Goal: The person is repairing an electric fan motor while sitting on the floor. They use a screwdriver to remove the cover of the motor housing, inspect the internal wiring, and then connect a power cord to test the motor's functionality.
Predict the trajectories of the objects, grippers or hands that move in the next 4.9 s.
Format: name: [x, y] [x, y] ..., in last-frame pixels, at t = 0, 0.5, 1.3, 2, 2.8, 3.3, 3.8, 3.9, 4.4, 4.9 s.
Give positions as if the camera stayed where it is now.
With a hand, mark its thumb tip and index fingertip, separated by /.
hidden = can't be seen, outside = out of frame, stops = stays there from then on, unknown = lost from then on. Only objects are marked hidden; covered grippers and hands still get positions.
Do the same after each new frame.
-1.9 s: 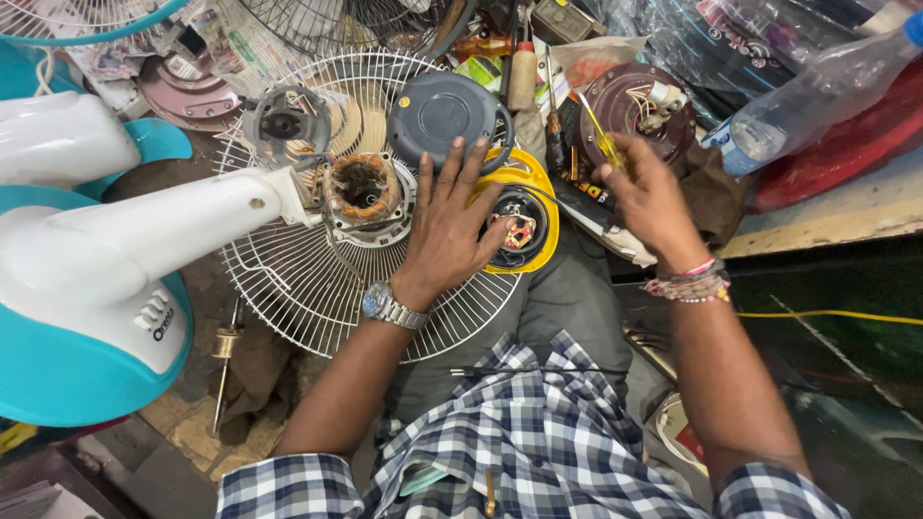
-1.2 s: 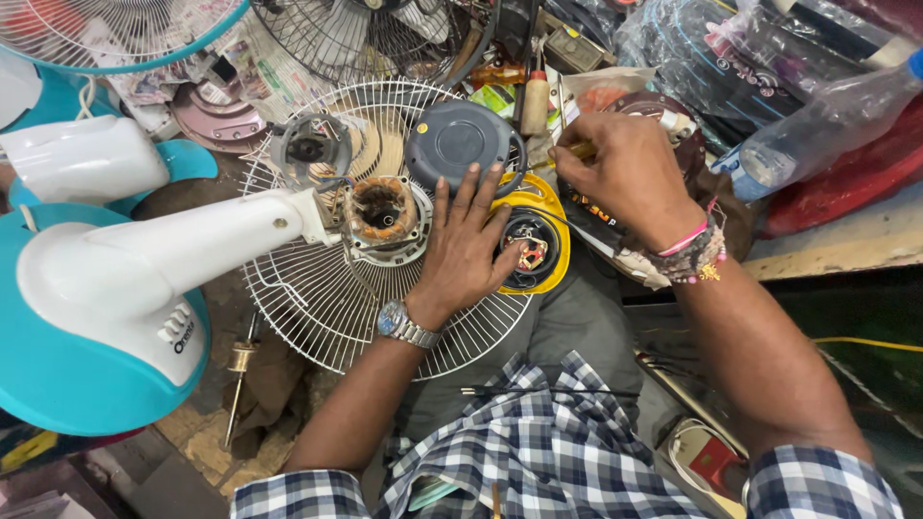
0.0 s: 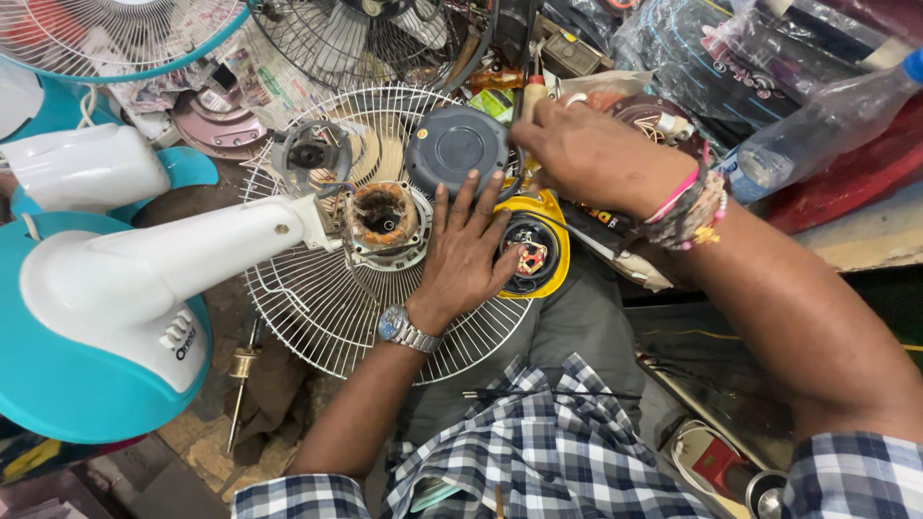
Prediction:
yellow-handled screwdriver: [531, 170] [532, 158] [534, 143] [485, 85] [601, 244] [641, 144] [608, 195] [611, 199] [607, 195] [586, 185]
dark grey round plastic cover: [460, 148] [460, 148] [460, 152] [408, 117] stops
yellow reel housing with black cord: [529, 247] [531, 248] [528, 249] [531, 252] [524, 245] [543, 154] [512, 140] [514, 141] stops
left hand: [519, 248]/[502, 214] [521, 249]/[504, 212] [519, 251]/[504, 216] [520, 254]/[513, 225] [509, 234]/[477, 186] [524, 164]/[522, 133] [494, 154]/[487, 117] [495, 155]/[488, 118] [500, 159]/[492, 123] [499, 156]/[494, 121]
right hand: [533, 161]/[512, 138] [535, 167]/[532, 144] [511, 159]/[518, 166] [456, 107]/[462, 124] [562, 254]/[567, 245] [595, 143]/[591, 139] [591, 213]/[596, 185] [598, 218]/[606, 191] [604, 204]/[618, 185] [580, 188]/[590, 171]

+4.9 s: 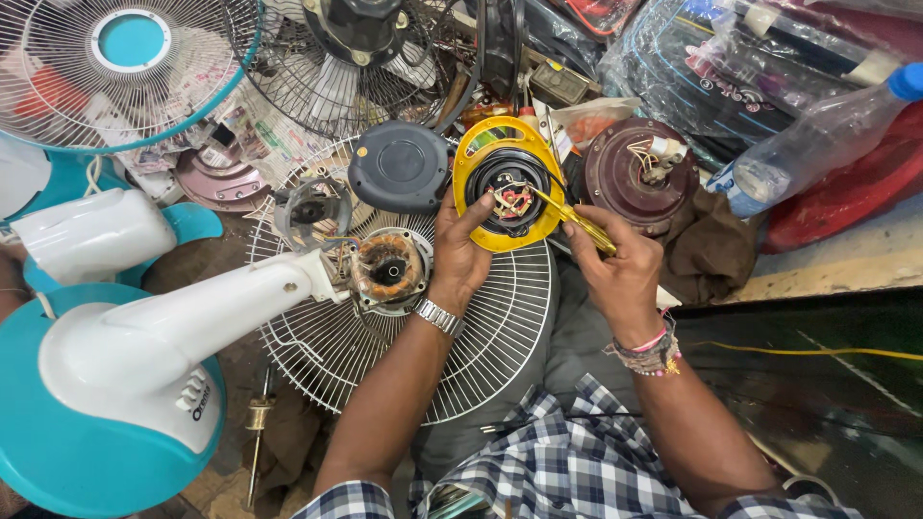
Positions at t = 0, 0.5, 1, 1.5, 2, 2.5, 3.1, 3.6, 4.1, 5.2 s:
yellow-handled screwdriver: [577, 221] [570, 223] [558, 219] [556, 227] [559, 229] [559, 221] [622, 226] [578, 238] [572, 235] [565, 223]
right hand: [571, 224]/[580, 207] [562, 228]/[570, 210] [555, 225]/[563, 209] [549, 232]/[554, 215] [552, 234]/[562, 216] [555, 230]/[565, 212] [616, 236]/[629, 221] [570, 246]/[580, 228] [563, 241]/[577, 226] [555, 228]/[561, 207]

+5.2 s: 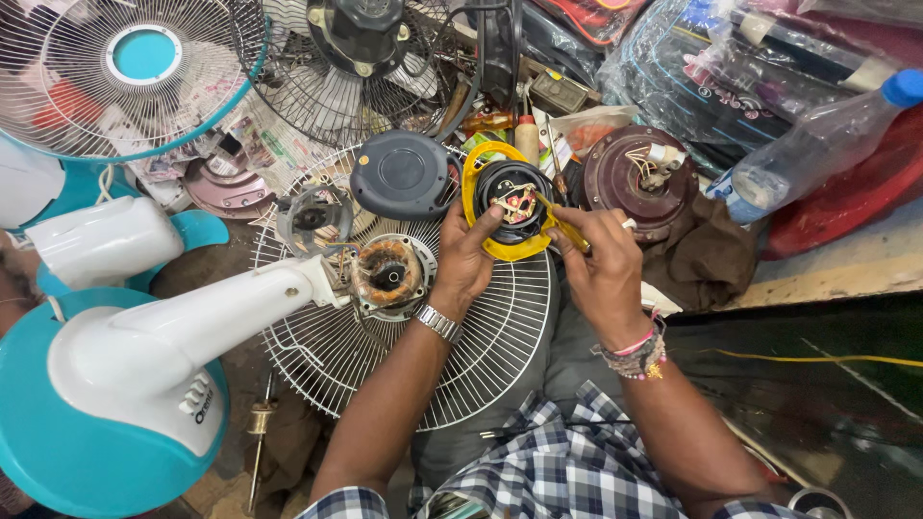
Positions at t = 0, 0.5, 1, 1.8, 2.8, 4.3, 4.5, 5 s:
yellow-handled screwdriver: [564, 226] [568, 236] [564, 227] [576, 181] [584, 218] [619, 203] [548, 209] [535, 217]
left hand: [496, 209]/[491, 183] [494, 208]/[487, 186] [494, 209]/[487, 184] [505, 215]/[492, 186] [502, 215]/[489, 186] [499, 216]/[485, 186] [504, 218]/[487, 189] [511, 220]/[494, 194]
right hand: [553, 232]/[560, 211] [557, 239]/[569, 222] [552, 229]/[564, 211] [562, 174]/[569, 169] [572, 213]/[586, 204] [586, 196]/[601, 200] [538, 213]/[535, 189] [528, 215]/[526, 189]

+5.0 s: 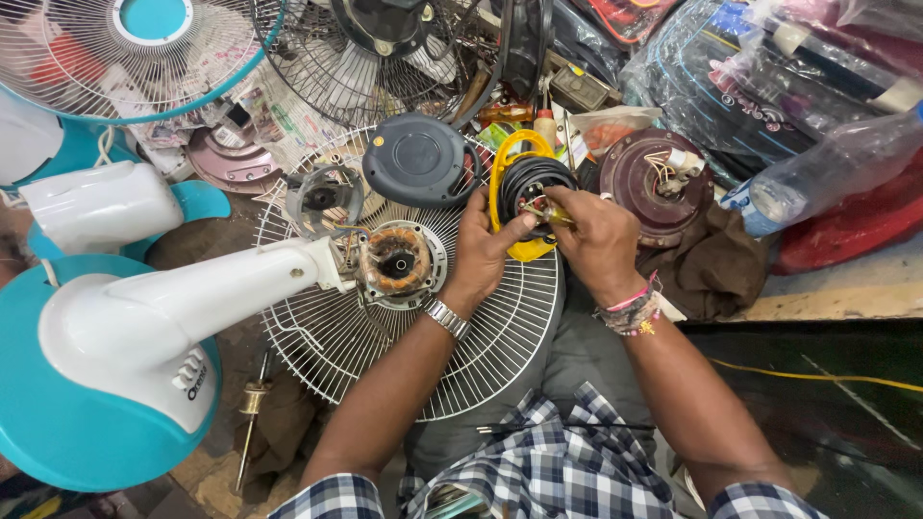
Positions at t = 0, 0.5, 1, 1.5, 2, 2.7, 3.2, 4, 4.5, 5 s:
yellow-handled screwdriver: [555, 216] [575, 195] [571, 200] [566, 221] [556, 232] [547, 244] [551, 241] [595, 218] [626, 234] [647, 234]
yellow reel housing with black cord: [529, 195] [533, 191] [533, 192] [533, 194] [531, 193] [533, 192] [533, 191] [522, 198] [527, 203] [548, 205]
left hand: [529, 217]/[513, 189] [537, 223]/[515, 190] [539, 226]/[514, 192] [533, 224]/[517, 188] [521, 218]/[509, 183] [524, 220]/[509, 182] [526, 223]/[510, 185] [506, 204]/[503, 180] [496, 197]/[510, 184] [523, 221]/[523, 183]
right hand: [548, 214]/[549, 187] [551, 193]/[556, 189] [553, 200]/[560, 197] [556, 223]/[557, 204] [551, 237]/[544, 208] [535, 245]/[549, 191] [529, 236]/[553, 195] [572, 238]/[579, 201] [602, 239]/[611, 220] [612, 235]/[606, 217]

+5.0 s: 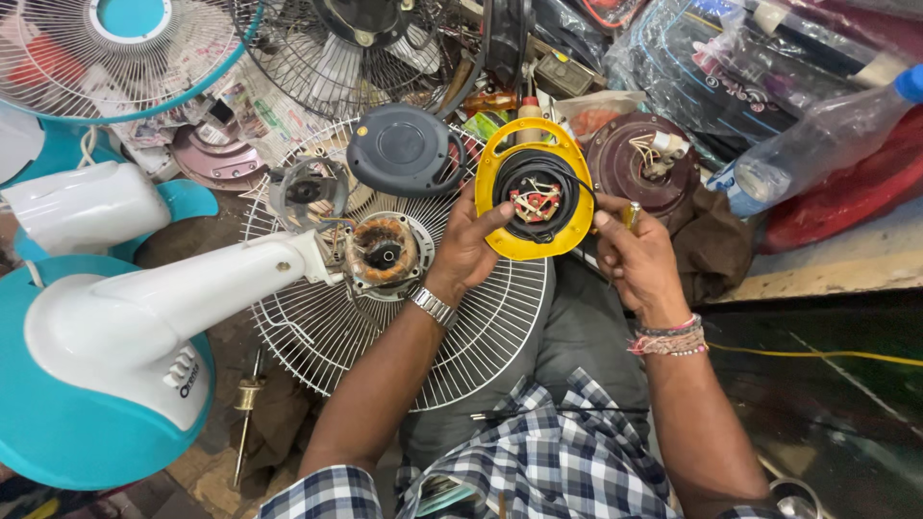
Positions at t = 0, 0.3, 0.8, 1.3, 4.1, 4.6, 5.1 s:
yellow-handled screwdriver: [632, 216] [622, 218] [611, 228] [698, 394] hidden hidden hidden
yellow reel housing with black cord: [534, 190] [539, 200] [526, 224] [510, 214] [518, 209] [492, 210] [523, 207]
left hand: [509, 207]/[508, 170] [518, 221]/[512, 169] [472, 202]/[528, 183] [452, 202]/[501, 183] [463, 197]/[513, 157] [440, 187]/[488, 152] [457, 178]/[512, 162]
right hand: [597, 218]/[591, 201] [595, 213]/[587, 206] [579, 225]/[578, 221] [680, 400]/[688, 383] unknown

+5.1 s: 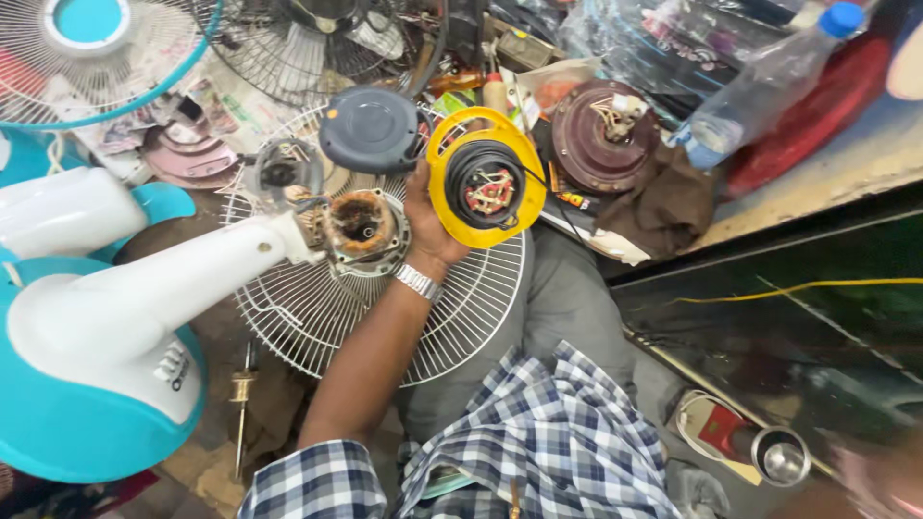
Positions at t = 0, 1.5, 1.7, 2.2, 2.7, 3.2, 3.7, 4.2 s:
yellow-handled screwdriver: hidden [593, 200] [593, 198] [598, 199] [651, 156] [561, 135] [552, 140] [551, 139]
yellow reel housing with black cord: [486, 180] [515, 189] stops
left hand: [417, 158]/[470, 137] [458, 159]/[496, 152] [487, 181]/[498, 152] [494, 190]/[500, 155] [459, 162]/[485, 154] [459, 161]/[488, 157] stops
right hand: [850, 315]/[852, 312] [547, 209]/[563, 190] [550, 208]/[565, 191] [554, 208]/[568, 190] [632, 154]/[644, 139] [603, 93]/[574, 123] [596, 94]/[571, 124] [595, 87]/[569, 115]

